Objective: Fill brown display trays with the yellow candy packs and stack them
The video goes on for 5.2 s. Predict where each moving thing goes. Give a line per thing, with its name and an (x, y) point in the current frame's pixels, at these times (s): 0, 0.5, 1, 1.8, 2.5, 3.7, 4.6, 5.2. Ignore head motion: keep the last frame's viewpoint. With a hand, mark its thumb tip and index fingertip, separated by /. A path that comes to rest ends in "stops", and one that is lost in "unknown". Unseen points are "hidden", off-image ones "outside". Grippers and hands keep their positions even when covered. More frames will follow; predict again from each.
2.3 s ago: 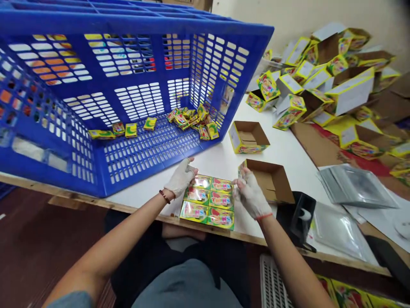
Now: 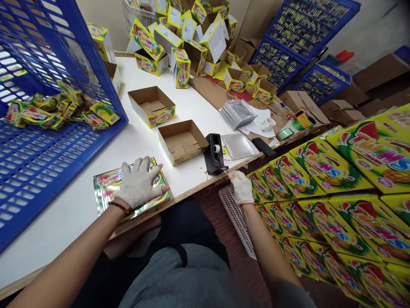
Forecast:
plastic-wrapped bundle of six candy packs: (129, 188) (131, 188) (134, 191) (134, 192) (125, 167) (129, 171) (130, 168) (121, 183)
strip of clear tape: (227, 174) (215, 187) (163, 177) hidden hidden hidden hidden hidden
strip of clear tape: hidden hidden hidden hidden (223, 163) (151, 183) hidden hidden
left hand: (167, 186)/(160, 166) (168, 188)/(161, 167) (164, 183)/(161, 168) (128, 224)/(139, 208) (137, 197)/(146, 189) (140, 196)/(147, 186) (103, 180)/(109, 171) (129, 209)/(133, 209)
right hand: (229, 173)/(228, 176) (214, 186)/(219, 192) (163, 179)/(171, 179) (164, 203)/(149, 197) (222, 163)/(224, 167) (148, 183)/(159, 191) (147, 162)/(155, 161) (153, 202)/(140, 201)

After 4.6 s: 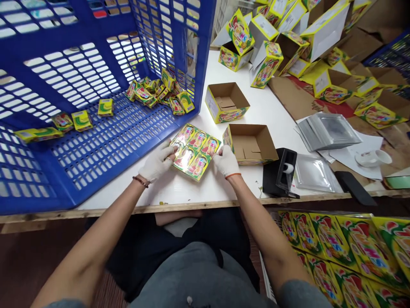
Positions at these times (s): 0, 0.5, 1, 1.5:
plastic-wrapped bundle of six candy packs: (194, 152) (184, 163) (190, 148) (191, 147)
left hand: (174, 156)/(178, 149) (187, 189)/(189, 190) (199, 175)/(200, 178) (200, 174)/(200, 176)
right hand: (209, 152)/(215, 153) (204, 190)/(194, 185) (296, 183)/(289, 184) unknown

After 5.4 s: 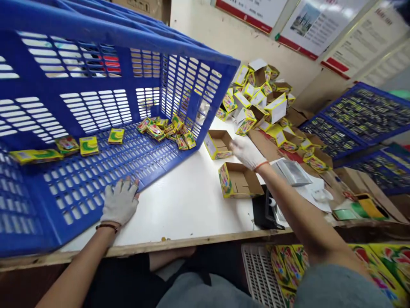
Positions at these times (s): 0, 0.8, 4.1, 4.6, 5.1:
large blue plastic crate: (109, 124) (111, 126) hidden outside (53, 131)
brown display tray with yellow sides: (240, 181) (240, 181) (240, 181) (192, 212) (199, 216)
left hand: (137, 194)/(137, 182) (139, 212)/(134, 196) unknown

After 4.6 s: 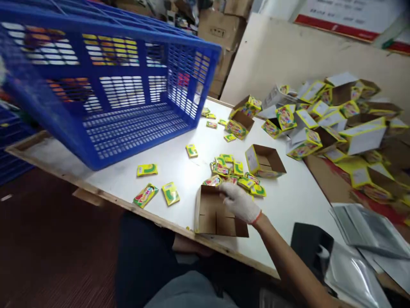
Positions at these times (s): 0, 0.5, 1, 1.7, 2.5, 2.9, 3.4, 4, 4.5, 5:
large blue plastic crate: (141, 91) (159, 117) stops
brown display tray with yellow sides: (220, 212) (228, 219) (231, 218) stops
yellow candy pack: (170, 193) (170, 193) (200, 199) (212, 227) (216, 227) stops
yellow candy pack: (145, 195) (145, 195) (145, 195) (180, 203) (218, 212) (213, 213) stops
yellow candy pack: (147, 169) (147, 169) (147, 169) (147, 169) (147, 169) (170, 173) (224, 196) (215, 198) (215, 197) (218, 199)
right hand: (224, 196)/(217, 192) (236, 251)/(228, 249) (235, 222)/(231, 204) (217, 226)/(213, 225) (227, 212)/(223, 210) (222, 210)/(218, 209) (232, 200)/(227, 196) (225, 199)/(220, 194) (225, 207)/(219, 204) (232, 182)/(233, 176)

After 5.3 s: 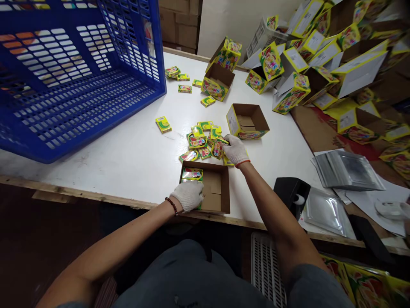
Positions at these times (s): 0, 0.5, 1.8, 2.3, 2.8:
yellow candy pack: (222, 141) (221, 169) (213, 203) stops
yellow candy pack: (217, 150) (212, 171) (198, 152) (205, 172) (211, 189)
left hand: (203, 193)/(201, 191) (213, 174)/(208, 172) (185, 161)/(193, 147) (191, 153)/(191, 146) (193, 143)/(194, 139)
right hand: (221, 144)/(220, 142) (224, 168)/(222, 159) (208, 158)/(203, 152) unknown

